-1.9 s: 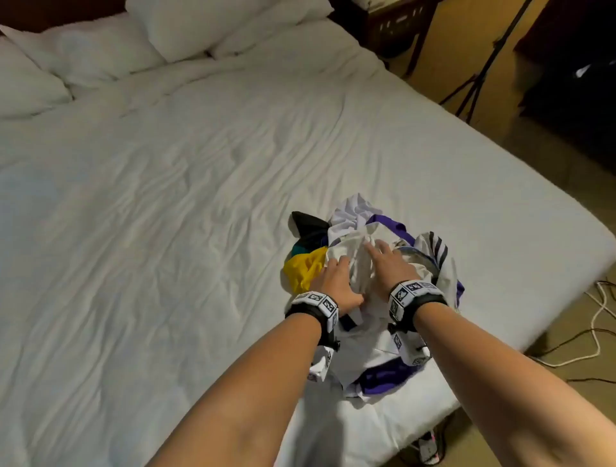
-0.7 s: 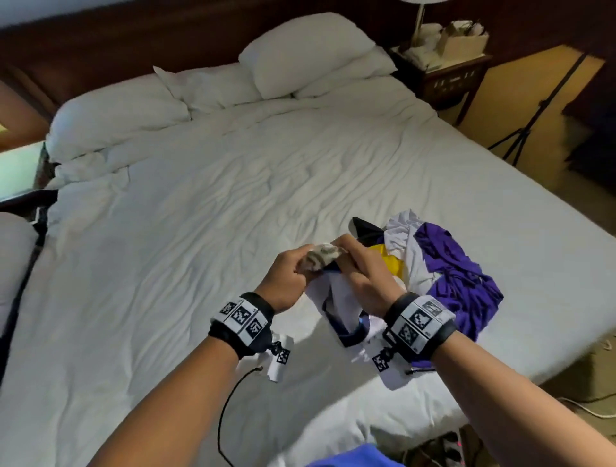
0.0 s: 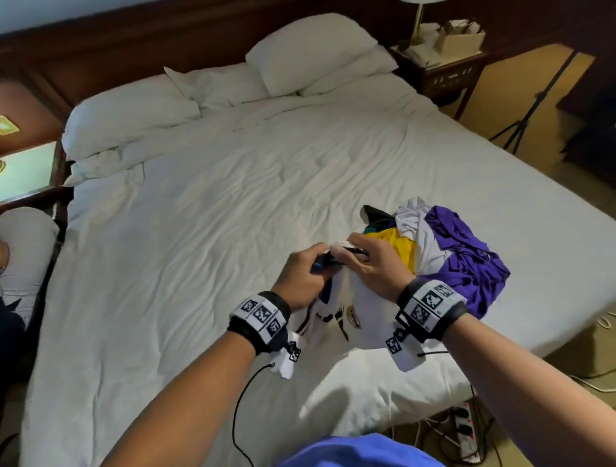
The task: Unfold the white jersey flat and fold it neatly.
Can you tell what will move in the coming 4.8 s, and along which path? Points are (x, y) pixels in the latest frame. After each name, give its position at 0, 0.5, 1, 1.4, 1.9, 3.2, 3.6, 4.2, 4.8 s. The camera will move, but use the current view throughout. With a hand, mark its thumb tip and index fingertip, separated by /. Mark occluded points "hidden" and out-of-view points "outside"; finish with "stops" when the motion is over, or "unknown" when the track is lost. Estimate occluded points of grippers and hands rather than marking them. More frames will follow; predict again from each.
white jersey with navy trim: (351, 303) (361, 286) (339, 283) (301, 257) (336, 307) (334, 307) (337, 322) (337, 314) (318, 285)
left hand: (341, 268)/(340, 257) (354, 257)/(356, 252) (337, 240)/(342, 242) (256, 182)/(266, 176) (313, 259)/(320, 261) (322, 272)/(320, 278) (324, 281)/(326, 285) (311, 272)/(312, 254) (291, 233)/(295, 237)
right hand: (333, 250)/(351, 261) (366, 247)/(375, 246) (355, 244)/(358, 234) (355, 287)/(363, 291) (334, 278)/(342, 263) (362, 252)/(362, 260) (335, 266)/(336, 266) (362, 251)/(379, 273) (369, 261)/(375, 277)

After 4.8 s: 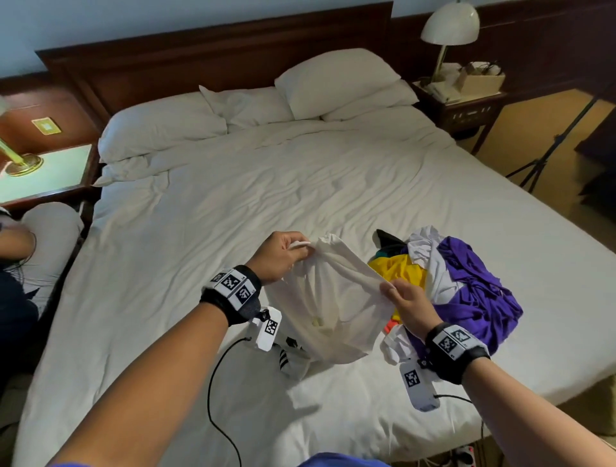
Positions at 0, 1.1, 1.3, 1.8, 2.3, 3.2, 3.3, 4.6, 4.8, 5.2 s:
white jersey with navy trim: (329, 303) (311, 276) (300, 214) (285, 163) (287, 277) (293, 289) (293, 289) (286, 292) (290, 297) (294, 300)
left hand: (308, 250)/(312, 254) (211, 210)/(214, 210) (188, 138)/(195, 132) (145, 149)/(157, 133) (194, 360)/(204, 353) (245, 358)/(247, 350) (222, 361)/(224, 353) (167, 392)/(175, 373) (171, 411)/(179, 391) (190, 422)/(196, 407)
right hand: (381, 285)/(386, 301) (390, 183)/(388, 190) (385, 108)/(382, 120) (382, 69)/(376, 83) (329, 294)/(332, 303) (336, 351)/(328, 344) (352, 353)/(338, 347) (388, 367)/(384, 360) (398, 384)/(391, 378) (382, 388)/(388, 380)

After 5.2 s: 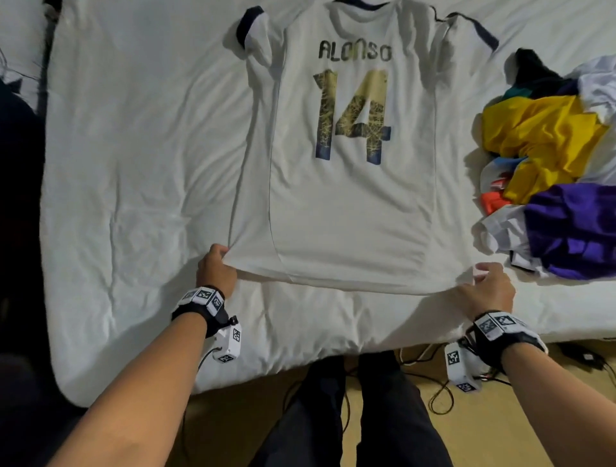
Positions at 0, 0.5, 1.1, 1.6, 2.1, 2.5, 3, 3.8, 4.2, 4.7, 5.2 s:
white jersey with navy trim: (353, 149) (351, 152) (348, 177) (347, 183) (347, 183) (347, 183) (347, 183) (347, 183) (347, 183) (335, 175) (344, 162)
left hand: (222, 268)/(228, 253) (243, 218)/(236, 221) (224, 249)/(219, 259) (307, 264)/(293, 235) (261, 246)/(241, 226) (324, 222)/(318, 195) (334, 179)/(330, 152) (344, 95)/(340, 65) (346, 82)/(335, 57) (400, 110)/(396, 82) (401, 110)/(396, 82)
right hand: (467, 278)/(476, 269) (455, 244)/(469, 247) (467, 277)/(475, 288) (378, 265)/(397, 239) (417, 249)/(443, 237) (365, 233)/(373, 208) (347, 185)/(352, 162) (365, 95)/(376, 69) (396, 68)/(393, 71) (448, 68)/(455, 72) (506, 98)/(532, 77)

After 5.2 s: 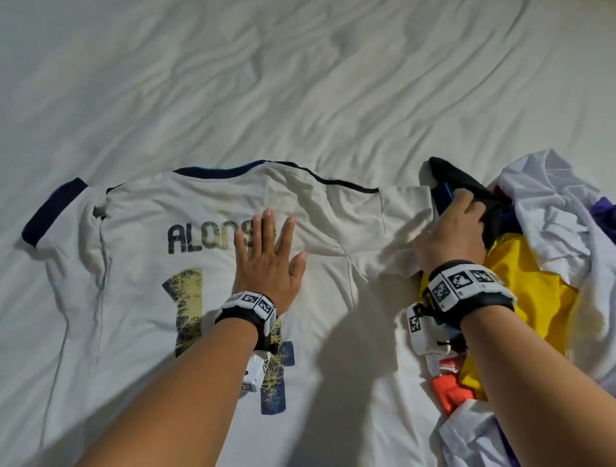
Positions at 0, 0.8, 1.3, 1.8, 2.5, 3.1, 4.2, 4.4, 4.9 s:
white jersey with navy trim: (231, 342) (229, 342) (229, 342) (234, 336) (225, 340) (247, 360) stops
left hand: (300, 252)/(286, 215) (300, 251)/(286, 216) (113, 252)/(119, 240) (64, 229)/(55, 234) outside (68, 274)/(58, 239) (142, 231)/(110, 206) (206, 317)/(193, 277) (184, 354)/(161, 311)
right hand: (431, 227)/(457, 200) (387, 223)/(418, 199) (207, 263)/(222, 229) (163, 278)/(182, 241) (162, 278)/(184, 241) (163, 278)/(184, 241) (277, 217)/(309, 191) (218, 313)/(224, 273) (254, 336)/(276, 296)

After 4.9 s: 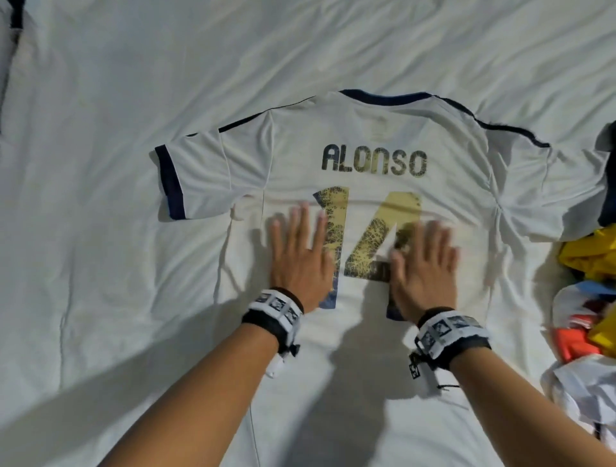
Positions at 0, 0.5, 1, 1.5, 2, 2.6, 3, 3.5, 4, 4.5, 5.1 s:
white jersey with navy trim: (369, 284) (369, 284) (369, 284) (369, 284) (364, 281) (367, 283) (352, 277) (348, 285) (343, 313) (335, 306) (332, 295)
left hand: (333, 251)/(320, 212) (293, 284)/(268, 253) (421, 295)/(411, 250) (463, 272)/(454, 232) (546, 268)/(504, 253) (459, 234)/(454, 232) (395, 234)/(396, 228) (392, 276)/(379, 245) (376, 410)/(374, 394) (389, 419)/(386, 445) (377, 436)/(364, 435)
right hand: (396, 252)/(419, 223) (460, 303)/(487, 275) (469, 269)/(500, 236) (532, 206)/(565, 186) (522, 170)/(539, 139) (508, 125)/(507, 131) (434, 123)/(435, 128) (453, 232)/(458, 225) (485, 442)/(497, 450) (462, 442)/(460, 439) (422, 438)/(445, 424)

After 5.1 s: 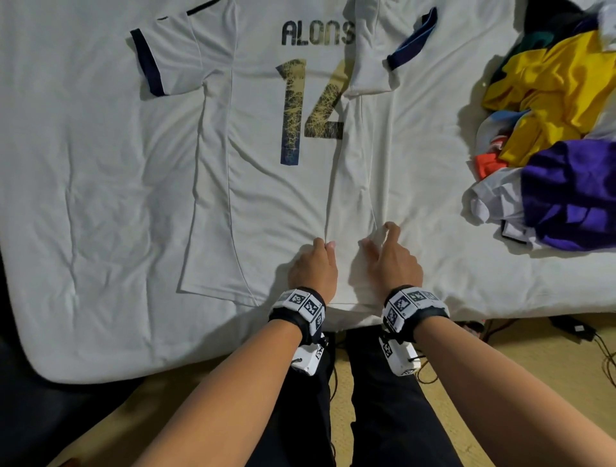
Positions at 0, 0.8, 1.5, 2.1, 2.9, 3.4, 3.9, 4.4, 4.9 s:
white jersey with navy trim: (296, 154) (296, 151) (296, 151) (295, 144) (302, 141) (302, 140) (301, 130) (302, 127) (297, 125)
left hand: (332, 241)/(324, 251) (332, 194)/(318, 163) (376, 108)/(373, 99) (391, 65)/(387, 58) (333, 87)/(323, 76) (317, 109)/(312, 98) (333, 85)/(321, 72) (327, 91)/(319, 65) (323, 89)/(318, 65)
right hand: (367, 240)/(386, 233) (384, 203)/(393, 172) (416, 43)/(429, 47) (432, 15)/(446, 4) (386, 97)/(384, 110) (384, 116)/(383, 124) (388, 59)/(399, 64) outside/(400, 3) (351, 75)/(352, 44)

